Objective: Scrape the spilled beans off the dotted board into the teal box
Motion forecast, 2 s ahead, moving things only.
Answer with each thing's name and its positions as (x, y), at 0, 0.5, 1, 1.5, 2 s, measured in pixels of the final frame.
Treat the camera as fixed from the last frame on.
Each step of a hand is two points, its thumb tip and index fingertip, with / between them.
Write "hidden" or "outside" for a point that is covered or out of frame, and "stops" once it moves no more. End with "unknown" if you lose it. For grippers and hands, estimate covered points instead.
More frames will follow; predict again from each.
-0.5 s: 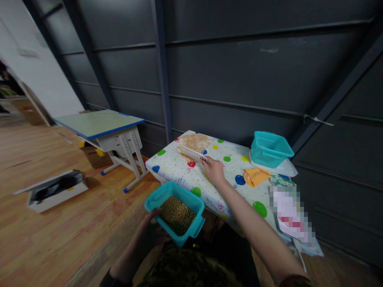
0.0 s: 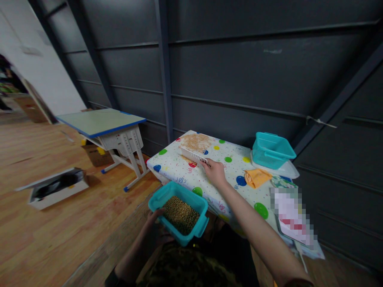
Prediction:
white slotted plastic scraper: (193, 155) (191, 155) (189, 158) (187, 161) (190, 157)
right hand: (202, 162)/(199, 162) (200, 162)/(196, 162) (199, 163)/(196, 165) (197, 164)/(199, 171) (199, 161)/(205, 169)

